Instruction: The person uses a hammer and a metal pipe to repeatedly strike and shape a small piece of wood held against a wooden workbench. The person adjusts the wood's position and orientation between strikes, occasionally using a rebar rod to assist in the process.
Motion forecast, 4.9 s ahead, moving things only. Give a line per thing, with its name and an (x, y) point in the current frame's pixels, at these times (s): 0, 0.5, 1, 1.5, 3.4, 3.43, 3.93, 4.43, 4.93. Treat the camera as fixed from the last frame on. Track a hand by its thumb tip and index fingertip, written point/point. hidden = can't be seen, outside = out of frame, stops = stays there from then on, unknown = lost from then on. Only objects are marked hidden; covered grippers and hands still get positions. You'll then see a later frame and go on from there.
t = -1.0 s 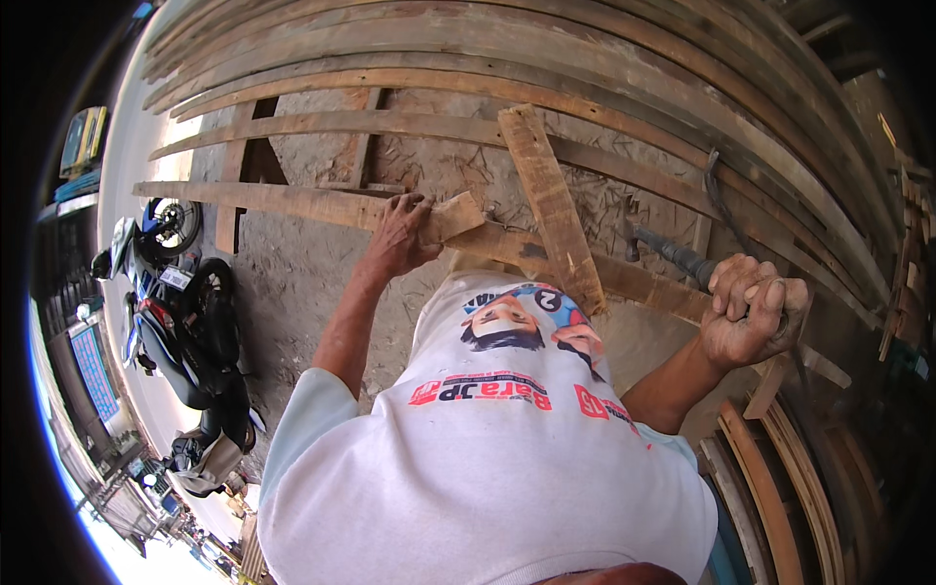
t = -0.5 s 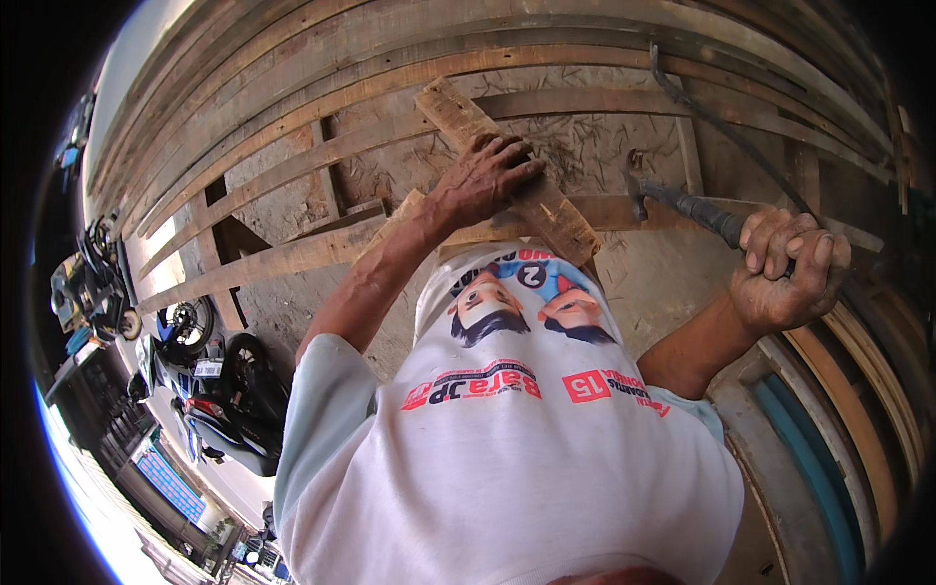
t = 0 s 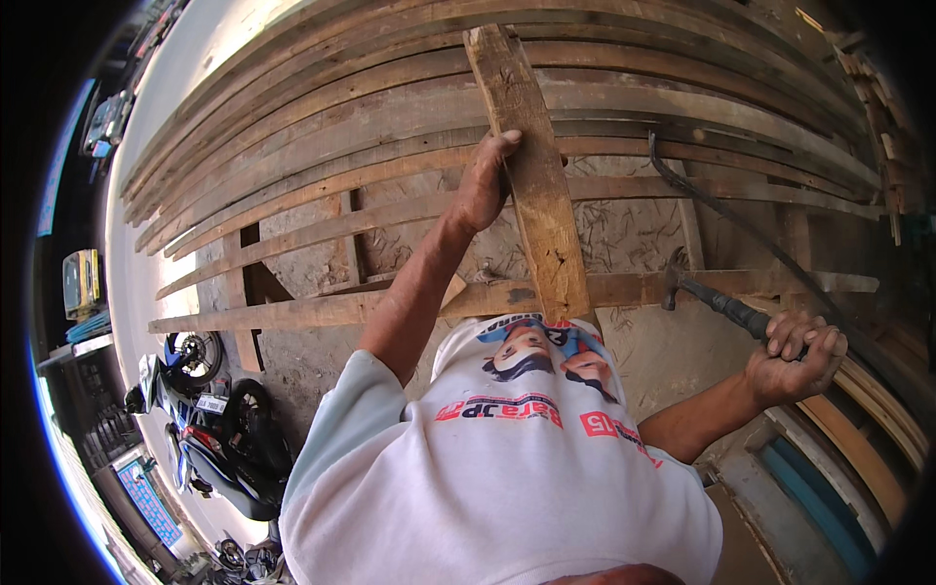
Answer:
claw hammer with dark pipe handle: (724, 304) (698, 296) (684, 286) (678, 265) (492, 90) (490, 91) (490, 102) (535, 122) (588, 217)
short wooden plank: (534, 173) (547, 228) (542, 230) (550, 236) stops
small wooden block: (448, 290) (448, 290) (448, 290) (414, 283) (519, 194) stops
left hand: (515, 137)/(540, 138) (532, 194)/(551, 199) (536, 235)/(511, 222) (415, 327)/(394, 287) (508, 202)/(496, 176) (505, 188)/(493, 166) (528, 122)/(519, 97) (519, 107)/(510, 87) (518, 106)/(509, 85)
right hand: (833, 333)/(811, 343) (821, 303)/(798, 319) (821, 293)/(792, 304) (829, 266)/(799, 275) outside outside outside/(462, 20) (536, 45)/(553, 68) (651, 326)/(651, 321)

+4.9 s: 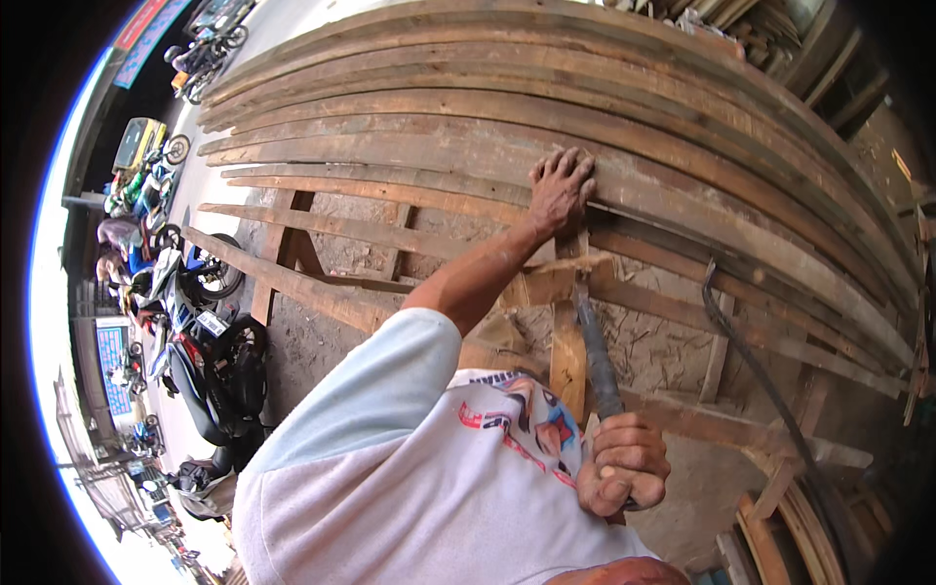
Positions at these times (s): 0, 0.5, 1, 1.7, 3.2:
claw hammer with dark pipe handle: (598, 358) (604, 397) (614, 374) (652, 460) (692, 482)
short wooden plank: (569, 325) (569, 325) (569, 325) (569, 325) (543, 308)
small wooden block: (556, 281) (561, 274) (552, 284) (593, 385) (725, 444)
left hand: (587, 185)/(586, 159) (579, 256)/(591, 247) (574, 285)/(592, 267) (679, 263)/(670, 268) (569, 262)/(524, 251)
right hand: (607, 484)/(612, 474) (622, 503)/(621, 477) (691, 484)/(679, 468) (606, 430)/(671, 390) (734, 458)/(740, 447)

